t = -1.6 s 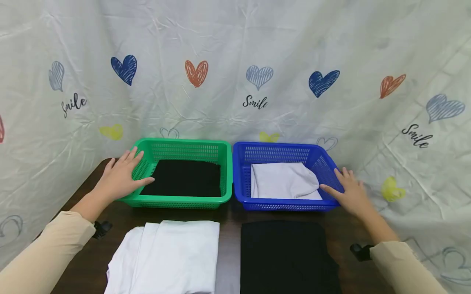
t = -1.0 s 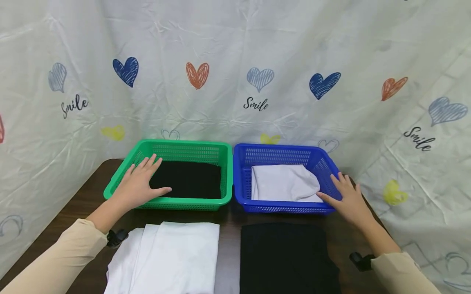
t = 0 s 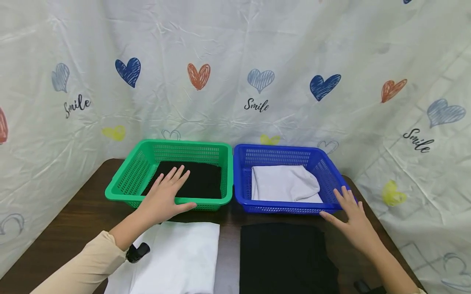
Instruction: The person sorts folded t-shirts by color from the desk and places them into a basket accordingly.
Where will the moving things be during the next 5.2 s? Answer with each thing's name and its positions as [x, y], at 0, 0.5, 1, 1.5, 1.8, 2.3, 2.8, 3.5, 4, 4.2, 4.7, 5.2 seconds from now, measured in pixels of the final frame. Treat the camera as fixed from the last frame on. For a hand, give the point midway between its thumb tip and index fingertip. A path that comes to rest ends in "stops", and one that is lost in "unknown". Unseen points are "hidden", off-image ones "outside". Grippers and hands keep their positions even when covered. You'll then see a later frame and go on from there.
left hand: [198, 188] [209, 196] [219, 205] unknown
right hand: [336, 200] [334, 212] unknown

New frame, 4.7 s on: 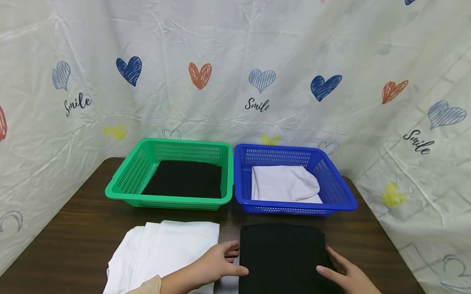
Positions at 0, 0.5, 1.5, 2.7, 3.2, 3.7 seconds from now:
left hand: [250, 258] [250, 256] [252, 252] [252, 251] [252, 250] [256, 250]
right hand: [331, 256] [335, 252] [335, 251] [328, 251] [325, 255] [325, 264]

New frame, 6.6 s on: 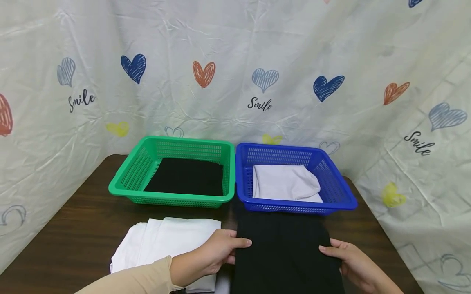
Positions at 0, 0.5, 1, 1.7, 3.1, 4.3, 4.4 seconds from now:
folded black t-shirt: [283, 256] [281, 247] [273, 234] [257, 209] [223, 171] [195, 150] [193, 151]
left hand: [259, 244] [252, 231] [243, 215] [225, 194] [196, 159] [173, 138] [171, 137]

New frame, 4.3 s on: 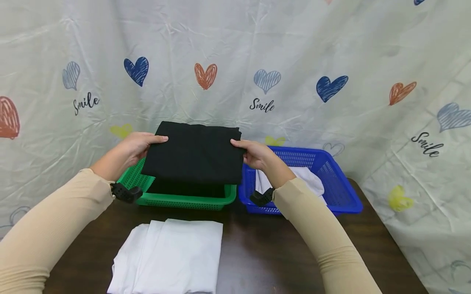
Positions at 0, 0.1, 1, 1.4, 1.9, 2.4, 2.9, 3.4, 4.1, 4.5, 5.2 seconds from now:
folded black t-shirt: [196, 152] [194, 152] [187, 154] [184, 157] [184, 165] [185, 169] [186, 172] [188, 174] stops
left hand: [174, 139] [172, 139] [166, 141] [165, 146] [164, 153] [164, 155] [164, 158] [167, 163] [165, 166] stops
right hand: [236, 142] [234, 141] [224, 145] [222, 148] [221, 154] [223, 155] [222, 159] [221, 163] [219, 170] [222, 170] [223, 171]

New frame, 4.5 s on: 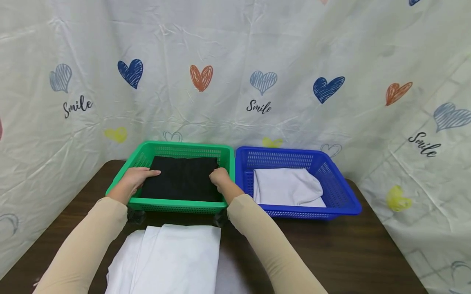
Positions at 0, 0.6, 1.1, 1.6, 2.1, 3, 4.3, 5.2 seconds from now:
left hand: [160, 170] [162, 173] [159, 174] [160, 176] [158, 175] [154, 179] [135, 217] [133, 245]
right hand: [220, 173] [221, 174] [217, 173] [216, 176] [216, 175] [217, 182] [225, 233] [226, 251]

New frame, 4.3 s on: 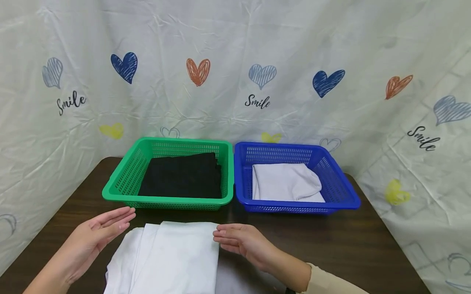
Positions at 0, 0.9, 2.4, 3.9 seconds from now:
left hand: [133, 216] [132, 243] [127, 254] [141, 258]
right hand: [224, 230] [226, 248] [217, 254] [210, 247]

